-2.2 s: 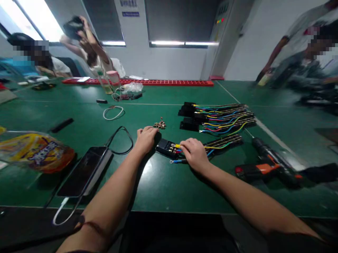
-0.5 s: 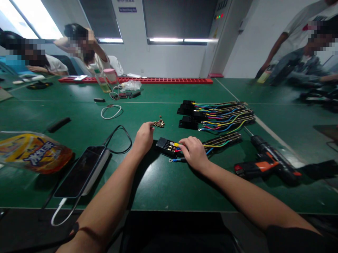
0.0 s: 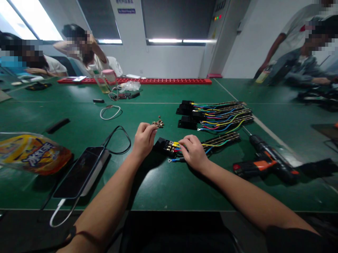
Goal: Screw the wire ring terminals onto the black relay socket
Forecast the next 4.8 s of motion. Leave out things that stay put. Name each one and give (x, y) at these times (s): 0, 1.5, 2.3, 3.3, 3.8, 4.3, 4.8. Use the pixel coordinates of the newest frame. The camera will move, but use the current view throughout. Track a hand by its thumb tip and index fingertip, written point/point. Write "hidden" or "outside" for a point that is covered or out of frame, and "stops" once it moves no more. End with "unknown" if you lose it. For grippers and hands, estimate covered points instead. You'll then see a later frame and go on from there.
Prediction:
left hand: (155, 130)/(158, 129) (169, 143)/(171, 144) (164, 152)/(169, 141) (166, 149)/(169, 147) stops

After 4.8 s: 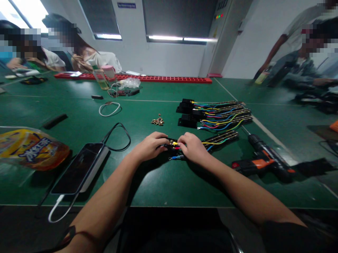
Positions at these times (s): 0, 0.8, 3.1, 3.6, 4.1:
black and orange cordless drill: (267, 160) (267, 160) hidden (295, 147) (321, 138)

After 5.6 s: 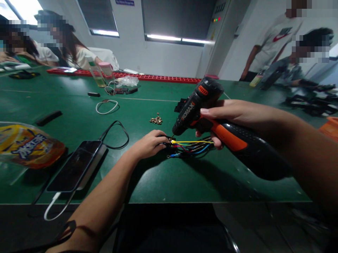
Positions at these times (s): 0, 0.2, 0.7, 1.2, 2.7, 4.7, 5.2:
black and orange cordless drill: (222, 126) (221, 126) (213, 125) (211, 122) (206, 125) stops
left hand: (165, 146)/(169, 144) (165, 145)/(169, 144) (165, 145)/(170, 144) (165, 146)/(170, 144) (165, 146)/(168, 135) stops
right hand: (198, 114)/(188, 123) (197, 114)/(190, 124) (187, 110)/(186, 125) (185, 106)/(182, 122) (172, 109)/(174, 120) (173, 112)/(178, 117) (171, 111)/(178, 119)

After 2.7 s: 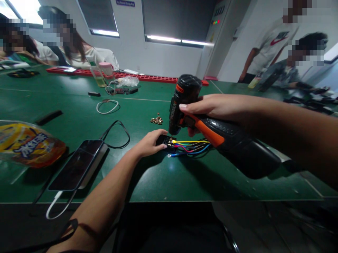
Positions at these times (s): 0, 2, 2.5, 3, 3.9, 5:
black and orange cordless drill: (207, 125) (204, 126) (204, 127) (204, 125) hidden (244, 150)
left hand: (166, 146)/(168, 135) (166, 146)/(168, 135) (166, 146)/(168, 135) (166, 146)/(168, 136) (166, 145)/(170, 143) (165, 145)/(169, 143)

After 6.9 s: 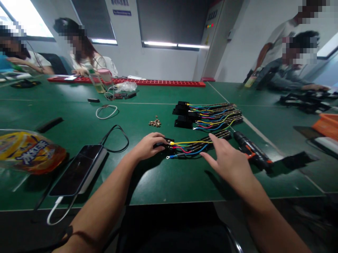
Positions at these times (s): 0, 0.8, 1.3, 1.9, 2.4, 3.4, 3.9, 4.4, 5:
small brass screw: hidden hidden hidden hidden hidden (153, 129) (160, 134) (167, 141) (169, 143)
left hand: (164, 147)/(168, 145) (165, 146)/(166, 138) (155, 131)/(157, 132) (152, 130)/(154, 122) (152, 130)/(154, 127) (153, 129)/(154, 129) (163, 137)/(166, 133) (166, 141)/(167, 140) (168, 143)/(169, 143)
right hand: (201, 153)/(209, 136) (173, 156)/(177, 159) (174, 157)/(177, 159) (174, 157)/(177, 160) (174, 158)/(177, 160) (173, 154)/(173, 152) (173, 147)/(173, 147) stops

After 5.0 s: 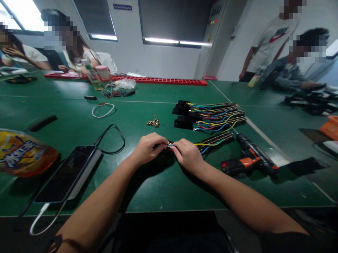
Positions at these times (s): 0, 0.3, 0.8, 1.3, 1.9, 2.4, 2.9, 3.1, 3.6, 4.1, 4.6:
left hand: (166, 145)/(167, 145) (166, 145)/(168, 145) (167, 146)/(169, 146) (162, 150)/(166, 139) (161, 150)/(163, 145) stops

